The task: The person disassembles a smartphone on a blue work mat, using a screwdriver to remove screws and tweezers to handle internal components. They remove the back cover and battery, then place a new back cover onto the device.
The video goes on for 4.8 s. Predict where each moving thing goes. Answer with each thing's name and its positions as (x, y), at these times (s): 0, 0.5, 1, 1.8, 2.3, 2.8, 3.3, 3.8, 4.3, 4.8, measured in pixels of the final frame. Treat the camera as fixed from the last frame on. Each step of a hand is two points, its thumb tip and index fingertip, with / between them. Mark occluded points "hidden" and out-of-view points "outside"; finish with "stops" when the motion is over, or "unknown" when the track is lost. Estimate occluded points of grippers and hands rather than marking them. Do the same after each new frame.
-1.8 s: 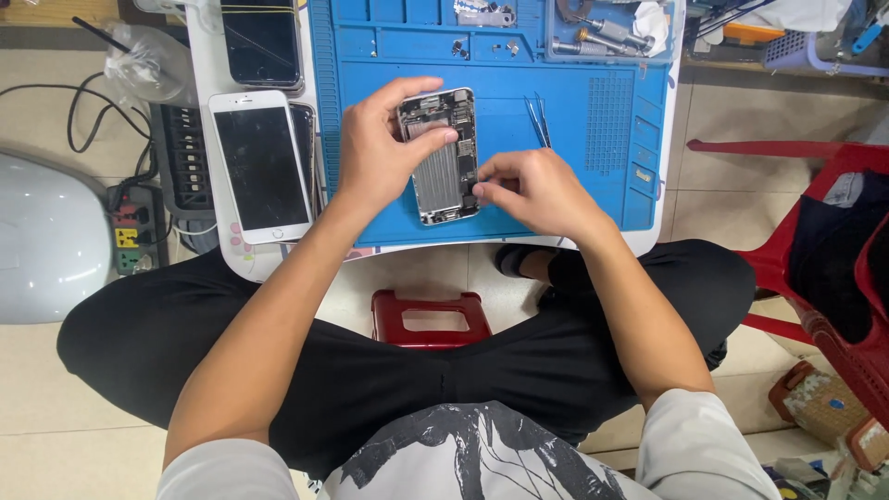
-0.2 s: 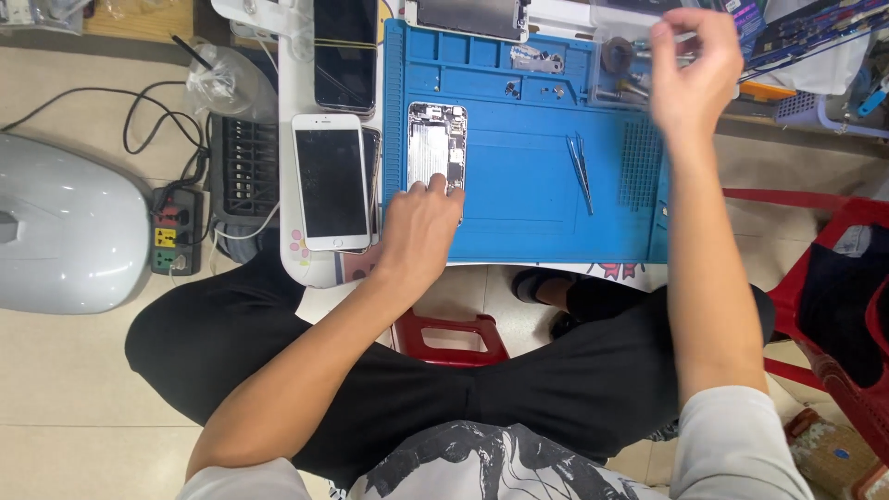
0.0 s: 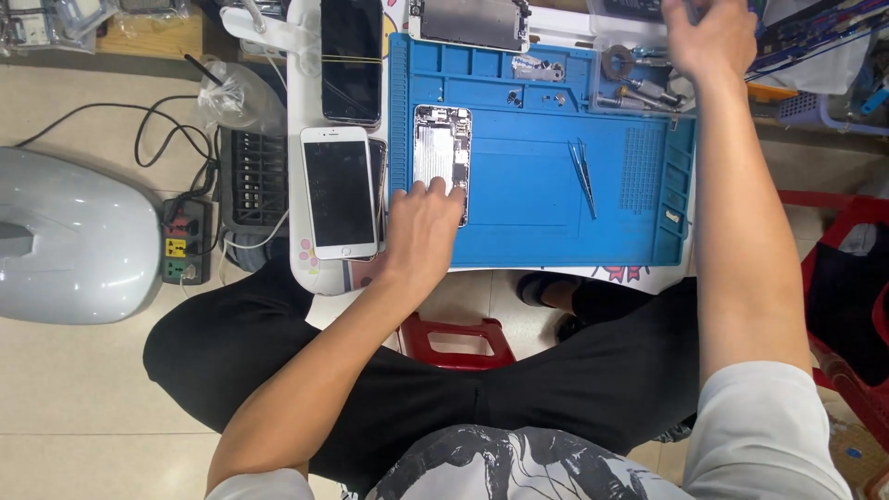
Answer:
left hand: (429, 227)/(449, 206) (433, 224)/(450, 205) (452, 218)/(460, 194) (413, 174)/(420, 147) (422, 189)/(425, 155) (423, 183)/(422, 141) (424, 181)/(428, 144) (426, 185)/(428, 149) (439, 193)/(427, 146) (443, 187)/(427, 143)
right hand: outside/(698, 0) (604, 2)/outside unknown

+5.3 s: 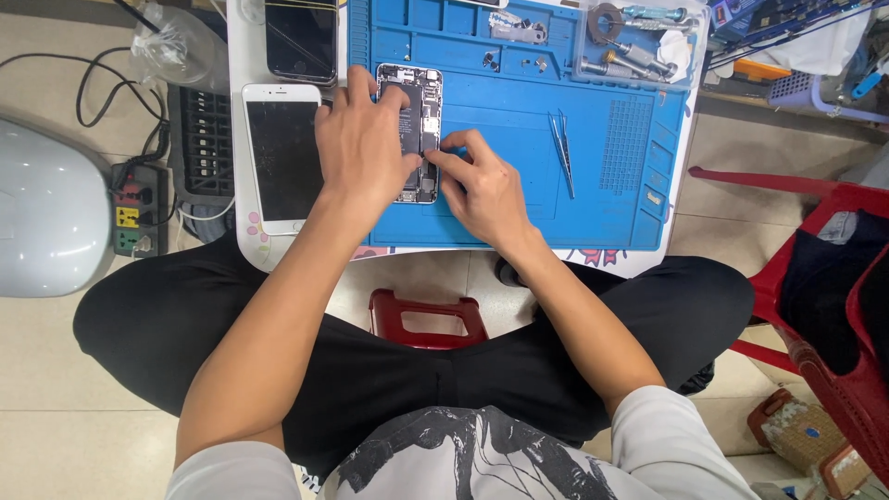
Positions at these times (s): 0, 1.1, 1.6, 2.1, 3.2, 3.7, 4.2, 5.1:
phone screen assembly with silver backplate: hidden hidden hidden hidden hidden hidden (451, 42) (507, 153)
left hand: (420, 160)/(398, 104) (412, 174)/(423, 112) (414, 174)/(409, 111) (406, 178)/(409, 109) (390, 153)/(433, 123) (370, 167)/(396, 125) (386, 143)/(387, 92) (485, 179)/(495, 117)

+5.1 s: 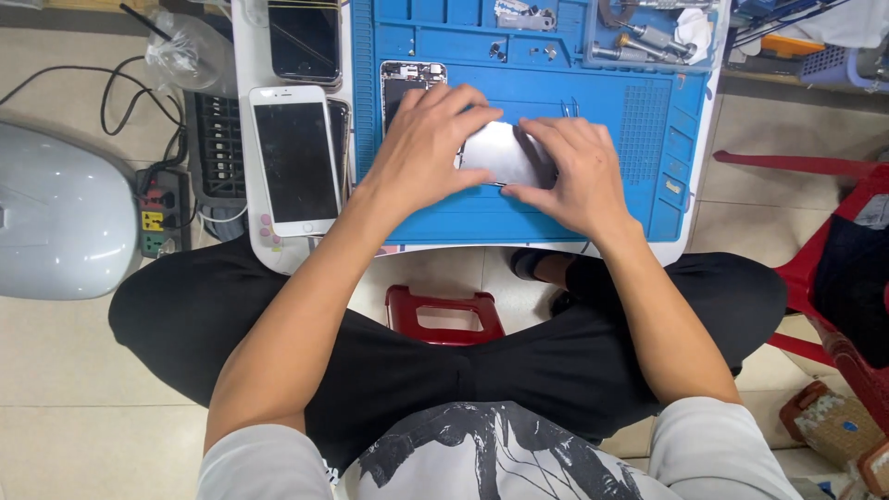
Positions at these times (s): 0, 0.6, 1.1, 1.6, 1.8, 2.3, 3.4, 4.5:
left hand: (488, 176)/(495, 112) (471, 184)/(495, 113) (451, 179)/(455, 119) (452, 179)/(453, 119) (454, 179)/(454, 119) (457, 182)/(454, 119) (459, 178)/(454, 118) (489, 163)/(486, 117)
right hand: (501, 190)/(520, 126) (498, 186)/(513, 128) (494, 185)/(514, 143) (497, 188)/(516, 146) (497, 188)/(517, 146) (496, 187)/(515, 145) (499, 187)/(515, 146) (557, 164)/(573, 122)

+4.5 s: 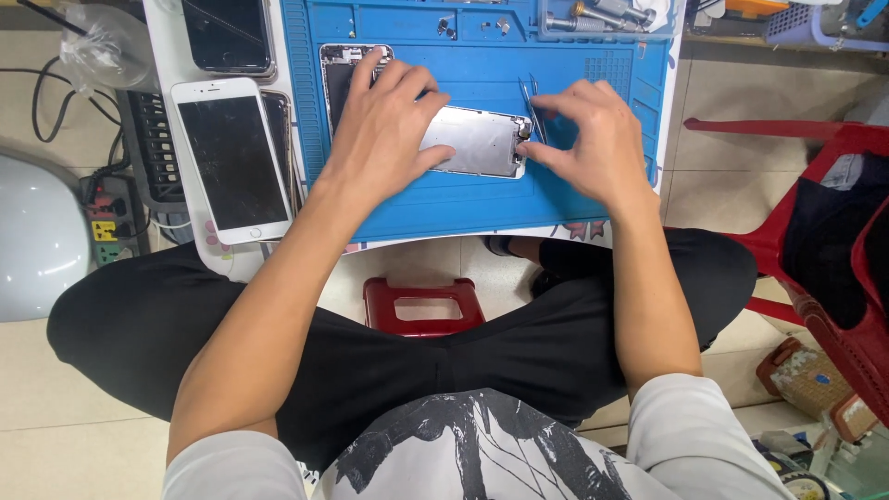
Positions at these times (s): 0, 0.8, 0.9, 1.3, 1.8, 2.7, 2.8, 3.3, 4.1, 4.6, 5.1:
phone screen assembly with silver backplate: (458, 140) (464, 141) (464, 140) (467, 148) (473, 150) (465, 136) (465, 136) (471, 138) stops
left hand: (450, 152)/(442, 103) (455, 160)/(446, 110) (455, 162)/(447, 110) (456, 169)/(448, 116) (457, 167)/(471, 123) (452, 148)/(450, 100) (452, 149)/(448, 98) (479, 182)/(476, 104) (473, 185)/(474, 107) (476, 182)/(473, 112) (483, 178)/(481, 110)
right hand: (521, 148)/(534, 103) (544, 128)/(541, 118) (543, 132)/(545, 117) (563, 128)/(571, 101) (532, 156)/(544, 123) (530, 124)/(530, 115) (530, 121)/(526, 113) (530, 119)/(531, 114) (527, 123)/(533, 112) (540, 125)/(540, 126) (527, 142)/(536, 131)

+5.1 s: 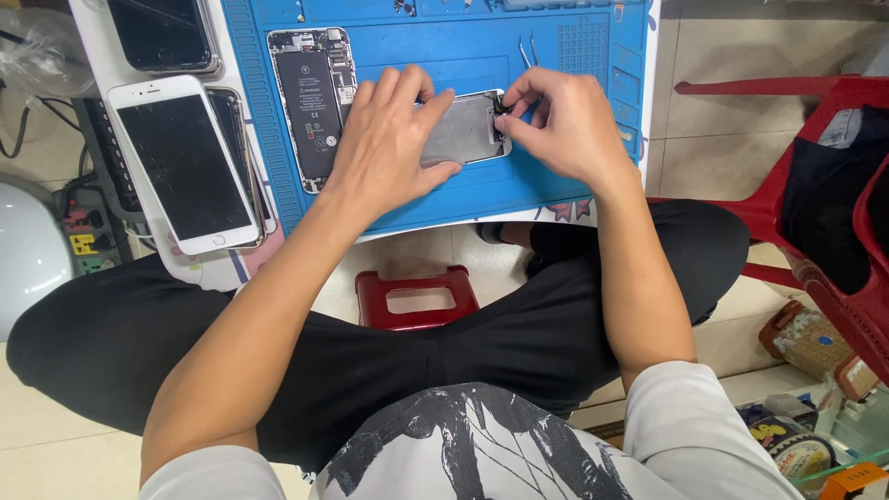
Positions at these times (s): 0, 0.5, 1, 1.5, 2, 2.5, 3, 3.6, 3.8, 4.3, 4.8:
left hand: (457, 166)/(448, 94) (465, 169)/(450, 95) (427, 183)/(401, 125) (421, 178)/(407, 116) (421, 179)/(409, 111) (421, 179)/(411, 111) (423, 183)/(416, 121) (404, 159)/(393, 110) stops
right hand: (500, 124)/(508, 111) (501, 125)/(510, 103) (503, 113)/(504, 112) (513, 113)/(513, 115) (499, 114)/(508, 116) (500, 112)/(506, 118) (503, 107)/(504, 108) (472, 132)/(501, 100) (471, 139)/(499, 99) (469, 140)/(500, 99) (477, 134)/(499, 99)

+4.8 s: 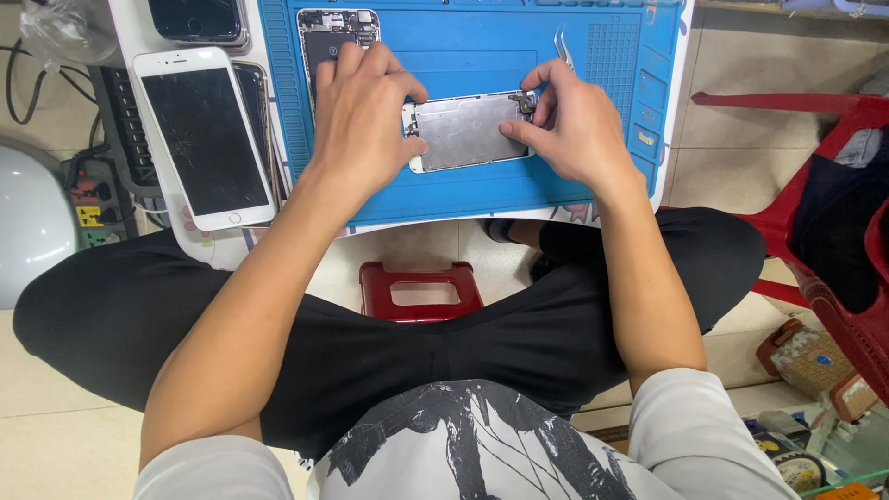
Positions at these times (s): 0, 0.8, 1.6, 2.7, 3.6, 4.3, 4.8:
phone screen assembly with silver backplate: (469, 132) (468, 133) (470, 139) (492, 108) (483, 142) (471, 149) (472, 149)
metal tweezers: (564, 53) (564, 53) (564, 53) (564, 53) (564, 53) (564, 53) (582, 71)
left hand: (428, 149)/(423, 98) (446, 149)/(425, 101) (446, 164)/(423, 121) (487, 107)/(486, 110) (488, 124)/(480, 79) (478, 126)/(459, 73) (478, 125)/(455, 76)
right hand: (503, 128)/(527, 94) (524, 129)/(543, 86) (508, 135)/(539, 123) (537, 91)/(554, 86) (517, 91)/(522, 104) (537, 79)/(549, 86) (570, 85)/(575, 83)

